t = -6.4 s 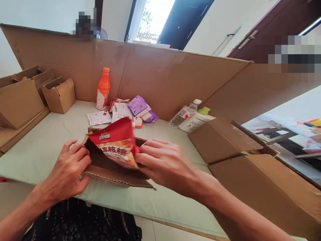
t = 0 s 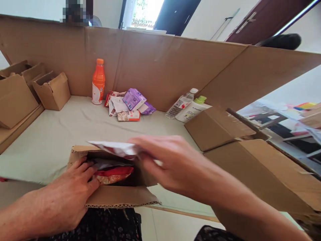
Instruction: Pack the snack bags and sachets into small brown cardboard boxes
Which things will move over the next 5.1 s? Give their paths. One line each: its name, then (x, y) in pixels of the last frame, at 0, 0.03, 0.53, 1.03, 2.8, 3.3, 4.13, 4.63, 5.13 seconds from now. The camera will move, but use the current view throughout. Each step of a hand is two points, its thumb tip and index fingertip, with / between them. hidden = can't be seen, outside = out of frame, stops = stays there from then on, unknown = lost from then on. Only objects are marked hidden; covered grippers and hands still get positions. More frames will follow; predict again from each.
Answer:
small brown cardboard box: (116, 179) (116, 179) (114, 174) (112, 176) (140, 149) (177, 127) (193, 123) stops
small brown cardboard box: (53, 91) (53, 91) (53, 91) (53, 91) (53, 91) (53, 91) (53, 91) (54, 88) (84, 109)
white sachet: (116, 148) (127, 150) (117, 174) (95, 163) hidden hidden hidden hidden hidden
left hand: (82, 198)/(101, 185) (81, 200)/(101, 185) (85, 204)/(101, 190) (88, 207)/(96, 189) (116, 138)/(124, 131) (160, 121)/(158, 111) (130, 188)/(134, 174) (57, 95)/(53, 85) (66, 117)/(66, 116)
right hand: (138, 153)/(130, 157) (142, 153)/(133, 158) (147, 170)/(133, 176) (105, 174)/(103, 163) (157, 168)/(153, 146) (188, 140)/(194, 132) (152, 141)/(152, 138) (109, 152)/(107, 143) (109, 147)/(108, 139)

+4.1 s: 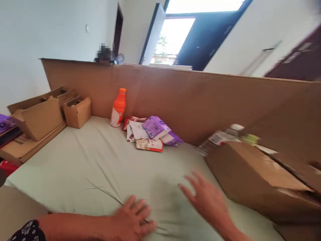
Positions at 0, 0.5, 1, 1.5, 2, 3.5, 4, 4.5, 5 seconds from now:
small brown cardboard box: (78, 112) (81, 110) (106, 133) (112, 155) (112, 155) (116, 154) (116, 156) (117, 157) (106, 164)
purple tissue pack: (156, 127) (156, 127) (156, 127) (156, 127) (152, 125) (101, 147) (100, 150) (98, 152) (98, 152)
purple tissue pack: (172, 139) (172, 139) (172, 139) (172, 139) (172, 139) (172, 139) (173, 131) (199, 128) (118, 147)
left hand: outside/(156, 225) (82, 114)/(80, 106) (86, 137)/(86, 137) (79, 161)/(89, 165) (78, 166)/(90, 167) (103, 163)/(100, 155) unknown
right hand: (181, 182)/(182, 177) (124, 183)/(123, 171) (124, 177)/(124, 167) (156, 155)/(155, 148) (157, 123)/(164, 121) (148, 137)/(140, 138) (164, 135)/(161, 127) (210, 133)/(206, 121) (126, 156)/(119, 137)

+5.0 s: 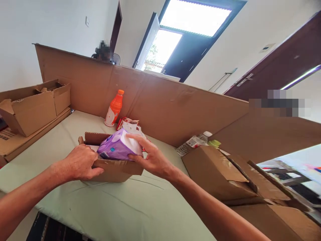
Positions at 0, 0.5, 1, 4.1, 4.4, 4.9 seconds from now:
purple tissue pack: (120, 146) (122, 148) (120, 141) (120, 153) stops
left hand: (100, 169)/(92, 165) (102, 169)/(93, 165) (101, 166)/(93, 162) (63, 151)/(61, 134) (89, 165)/(87, 152) (85, 160)/(86, 153)
right hand: (129, 155)/(123, 137) (127, 150)/(113, 140) (129, 147)/(114, 133) (157, 174)/(152, 167) (133, 166)/(130, 154) (145, 169)/(135, 154)

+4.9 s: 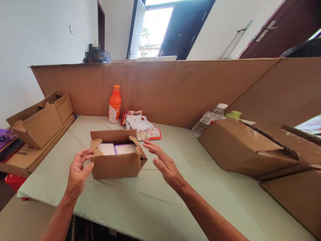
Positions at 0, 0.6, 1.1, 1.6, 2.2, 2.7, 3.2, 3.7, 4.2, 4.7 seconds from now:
small brown cardboard box: (116, 156) (118, 156) (113, 159) (145, 168) (297, 192) (282, 191) (269, 189) stops
small brown cardboard box: (36, 125) (36, 125) (36, 125) (36, 125) (36, 125) (36, 125) (35, 124) (143, 168) (128, 165) (132, 167)
left hand: (93, 160)/(92, 154) (94, 155)/(93, 151) (94, 154)/(99, 147) (129, 153)/(133, 146) (154, 193)/(159, 185) (99, 183)/(103, 171) (36, 129)/(37, 128) (109, 175)/(116, 172) (97, 146)/(98, 145) (112, 139)/(111, 140)
right hand: (151, 158)/(140, 145) (141, 135)/(135, 129) (132, 172)/(123, 148) (173, 187)/(165, 157) outside unknown

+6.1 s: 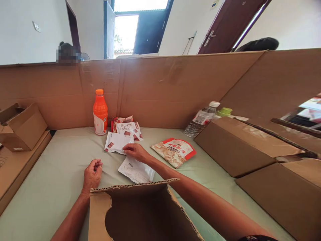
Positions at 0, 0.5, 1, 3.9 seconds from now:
white Super Meal sachet: (129, 130) (125, 132) (121, 135) hidden
left hand: (101, 165)/(101, 161) (101, 165)/(102, 161) (100, 162)/(100, 158) (128, 239)/outside

